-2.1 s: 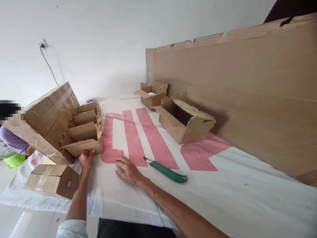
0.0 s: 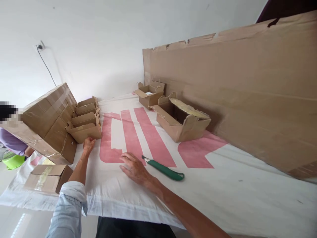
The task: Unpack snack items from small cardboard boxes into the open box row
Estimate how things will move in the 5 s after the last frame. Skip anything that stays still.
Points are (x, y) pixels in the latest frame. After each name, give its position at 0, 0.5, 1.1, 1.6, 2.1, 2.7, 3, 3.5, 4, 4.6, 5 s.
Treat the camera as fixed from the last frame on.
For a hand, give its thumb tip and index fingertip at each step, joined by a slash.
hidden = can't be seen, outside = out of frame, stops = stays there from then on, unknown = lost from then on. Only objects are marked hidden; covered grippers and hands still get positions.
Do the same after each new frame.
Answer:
small cardboard box with tape: (49, 179) (49, 179) (54, 184) (82, 186) (95, 187) stops
green utility knife: (164, 169) (164, 169) (161, 169) (161, 168) (143, 166) (124, 169) (123, 169) (102, 169) (95, 169) (93, 169) (91, 171)
left hand: (97, 139)/(94, 138) (111, 181)/(111, 175) (37, 178)/(36, 179) (61, 191)/(61, 180) (68, 192)/(73, 180) (73, 192)/(75, 189) (75, 190)/(77, 187) (77, 188)/(78, 184) (77, 188)/(80, 182) stops
right hand: (122, 165)/(118, 162) (165, 176)/(164, 171) (165, 176)/(164, 172) (165, 175)/(165, 172) (147, 170)/(145, 174) (125, 176)/(123, 174) (124, 175)/(123, 172) (105, 168)/(113, 171) (96, 165)/(105, 169) (95, 165)/(104, 167) (94, 166)/(102, 169)

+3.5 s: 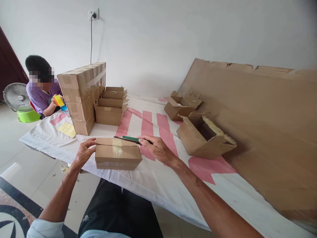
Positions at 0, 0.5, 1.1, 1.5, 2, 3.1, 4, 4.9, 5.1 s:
green utility knife: (131, 139) (126, 137) (127, 137) (125, 137) (123, 136) (142, 135) (171, 169) stops
left hand: (100, 147)/(100, 146) (100, 147)/(100, 145) (101, 147)/(102, 144) (101, 147)/(102, 144) (100, 149)/(101, 145) (100, 147)/(100, 144) (102, 159)/(100, 135) (109, 156)/(102, 132) (110, 156)/(102, 133)
right hand: (138, 139)/(138, 145) (129, 134)/(131, 141) (129, 133)/(131, 139) (128, 134)/(130, 140) (125, 133)/(129, 139) (148, 132)/(151, 138) (148, 153)/(144, 145) (127, 156)/(130, 133) (127, 154)/(129, 134)

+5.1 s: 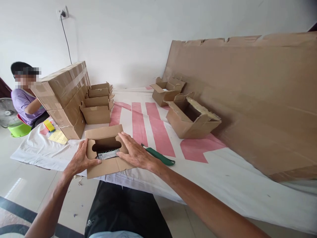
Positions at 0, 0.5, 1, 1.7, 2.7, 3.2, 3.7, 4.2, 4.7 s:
small cardboard box with tape: (107, 151) (110, 152) (120, 152) (118, 152) (113, 147) (112, 154) (117, 160) (118, 164) (118, 164)
small green and white drink carton: (108, 154) (108, 154) (108, 154) (108, 154) (111, 156) (112, 156) (113, 168) stops
left hand: (101, 159)/(90, 137) (93, 153)/(86, 139) (102, 150)/(97, 136) (109, 153)/(105, 142) unknown
right hand: (117, 153)/(116, 133) (129, 142)/(125, 133) (140, 141)/(141, 130) (132, 146)/(132, 147) (92, 162)/(91, 165) (112, 170)/(115, 166) (131, 174)/(115, 171) (135, 176)/(118, 173) (136, 177)/(119, 173)

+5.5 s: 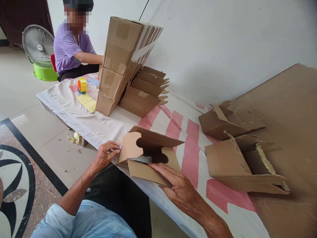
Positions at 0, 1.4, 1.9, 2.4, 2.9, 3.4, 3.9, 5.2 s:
small blue and white sticker: (120, 147) (99, 119) (92, 84) (94, 80) (95, 76) (97, 77) hidden hidden
left hand: (121, 151)/(121, 152) (100, 116)/(98, 119) (93, 83)/(91, 86) (92, 80)/(92, 83) (95, 78)/(96, 80) (97, 81)/(99, 77) (99, 104)/(103, 94) (143, 164)/(146, 141)

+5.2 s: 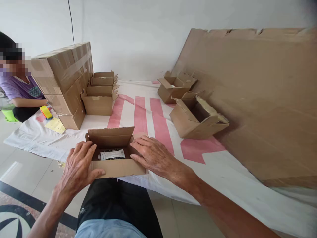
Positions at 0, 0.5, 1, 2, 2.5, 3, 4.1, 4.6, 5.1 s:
small cardboard box with tape: (114, 154) (115, 154) (115, 155) (112, 152) (114, 155) (118, 161) stops
small green and white drink carton: (112, 155) (112, 154) (108, 154) (103, 151) (114, 138) (115, 134) (109, 106) (109, 105) (108, 103)
left hand: (106, 168)/(101, 147) (106, 171)/(97, 145) (104, 167)/(99, 140) (103, 162)/(98, 134) (104, 163)/(99, 132) (115, 147)/(114, 127) (112, 118)/(111, 105) (111, 114)/(109, 104) (109, 112)/(107, 103)
right hand: (133, 153)/(131, 151) (124, 156)/(123, 152) (124, 155)/(117, 155) (105, 153)/(105, 152) (116, 149)/(114, 139) (114, 138)/(110, 131) (110, 111)/(104, 101) (110, 109)/(104, 96) (109, 107)/(104, 92)

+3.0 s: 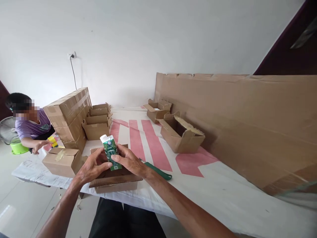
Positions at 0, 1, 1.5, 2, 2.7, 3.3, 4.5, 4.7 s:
small cardboard box with tape: (115, 176) (115, 176) (115, 176) (115, 176) (115, 176) (116, 168) (113, 167) (113, 167)
small green and white drink carton: (111, 153) (107, 132) (107, 131) (106, 130) (105, 132) (128, 125) (110, 139) (112, 138)
left hand: (112, 163)/(111, 148) (110, 141)/(109, 131) (109, 138)/(107, 130) (108, 137)/(106, 129) (108, 139)/(106, 132) (115, 180)/(117, 158) (110, 151)/(106, 152) (107, 152)/(106, 151)
right hand: (110, 155)/(108, 151) (108, 135)/(103, 129) (108, 134)/(103, 124) (107, 133)/(102, 122) (106, 135)/(103, 125) (125, 130)/(125, 120) (113, 141)/(111, 138) (125, 144)/(119, 144)

